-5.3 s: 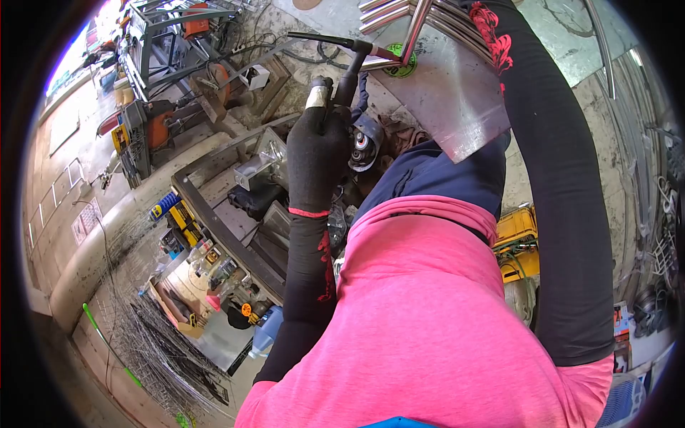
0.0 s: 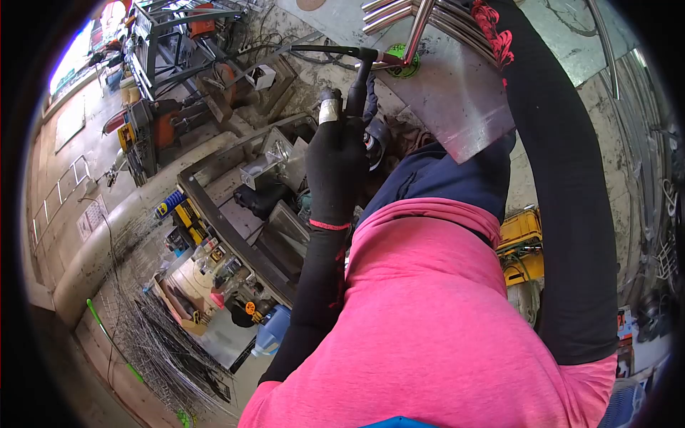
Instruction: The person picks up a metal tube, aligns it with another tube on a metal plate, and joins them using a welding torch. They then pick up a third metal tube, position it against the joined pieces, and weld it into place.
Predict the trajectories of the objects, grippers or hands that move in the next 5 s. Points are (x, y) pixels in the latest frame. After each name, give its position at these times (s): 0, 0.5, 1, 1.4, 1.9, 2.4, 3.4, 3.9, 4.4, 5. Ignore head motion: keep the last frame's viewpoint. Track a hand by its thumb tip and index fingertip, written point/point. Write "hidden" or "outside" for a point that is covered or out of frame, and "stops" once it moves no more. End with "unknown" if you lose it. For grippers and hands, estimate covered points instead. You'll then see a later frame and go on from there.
black TIG welding torch with pink nozzle: hidden hidden (318, 90) (304, 146) (308, 150) (350, 96) (362, 86) (352, 87) (360, 92) (363, 84)
angled stainless steel tube: hidden hidden (429, 10) (443, 16) (457, 69) (456, 90) (452, 98) (435, 90) (451, 96) (458, 103)

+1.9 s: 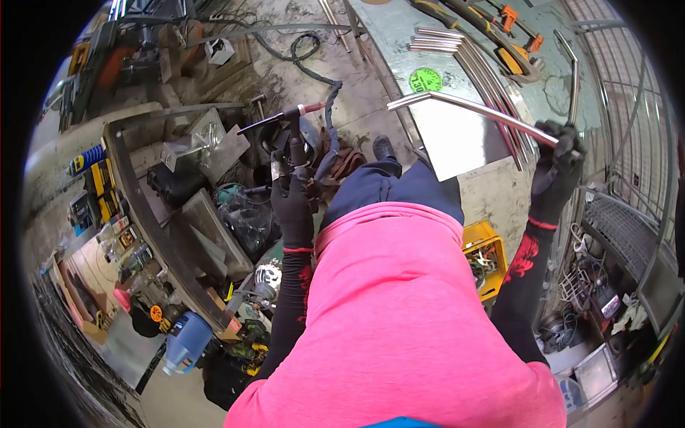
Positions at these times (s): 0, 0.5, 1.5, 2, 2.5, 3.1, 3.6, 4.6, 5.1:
black TIG welding torch with pink nozzle: (294, 129) (384, 92) (393, 88) (384, 85) (390, 92) (396, 87) stops
angled stainless steel tube: (484, 110) (468, 123) (493, 131) (486, 120) (486, 128) stops
left hand: (301, 171)/(296, 163) (365, 130)/(349, 100) (368, 124)/(365, 104) (354, 113)/(357, 118) (362, 122)/(364, 130) (369, 115)/(364, 98) (366, 114)/(359, 99) stops
right hand: (569, 140)/(567, 125) (528, 177)/(533, 161) (547, 167)/(547, 155) (559, 157)/(555, 139) (543, 164)/(545, 160) (538, 179)/(544, 176) stops

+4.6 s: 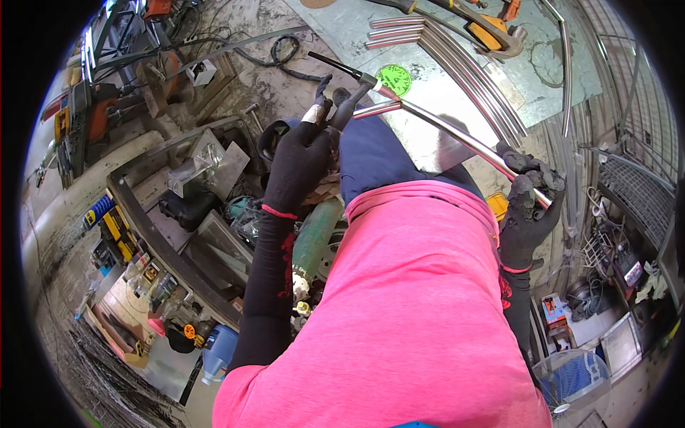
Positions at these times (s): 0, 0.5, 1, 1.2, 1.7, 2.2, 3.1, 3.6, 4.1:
left hand: (328, 135)/(324, 112) (329, 137)/(325, 114) (330, 136)/(330, 114) (331, 135)/(325, 112) (331, 134)/(326, 112) (331, 135)/(329, 116) (330, 137)/(339, 136) (331, 139)/(328, 116) (331, 136)/(327, 113)

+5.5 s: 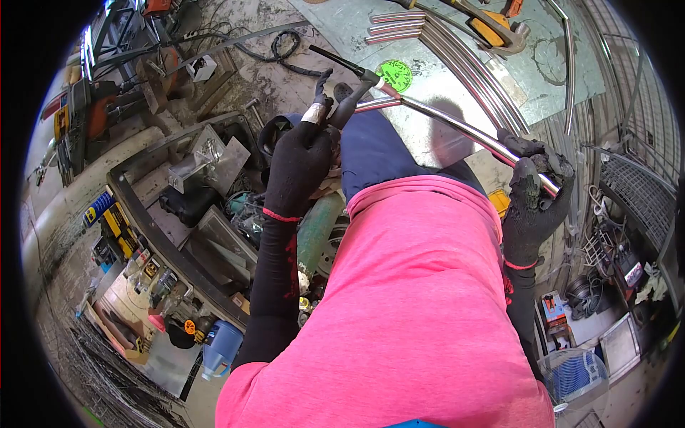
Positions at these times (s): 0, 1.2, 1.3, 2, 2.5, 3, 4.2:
right hand: (523, 158)/(536, 155) (525, 155)/(536, 143) (522, 152)/(534, 142) (522, 154)/(538, 140) (524, 150)/(541, 135) (525, 143)/(541, 127) (523, 128)/(541, 113)

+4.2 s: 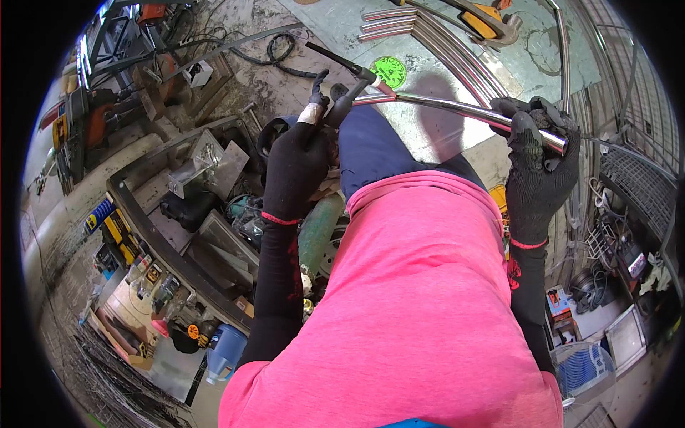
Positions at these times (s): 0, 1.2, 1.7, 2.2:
angled stainless steel tube: (464, 108) (466, 99) (464, 91) (463, 87)
right hand: (518, 115)/(535, 100) (515, 97)/(531, 79) (512, 77)/(529, 63) (512, 70)/(526, 58)

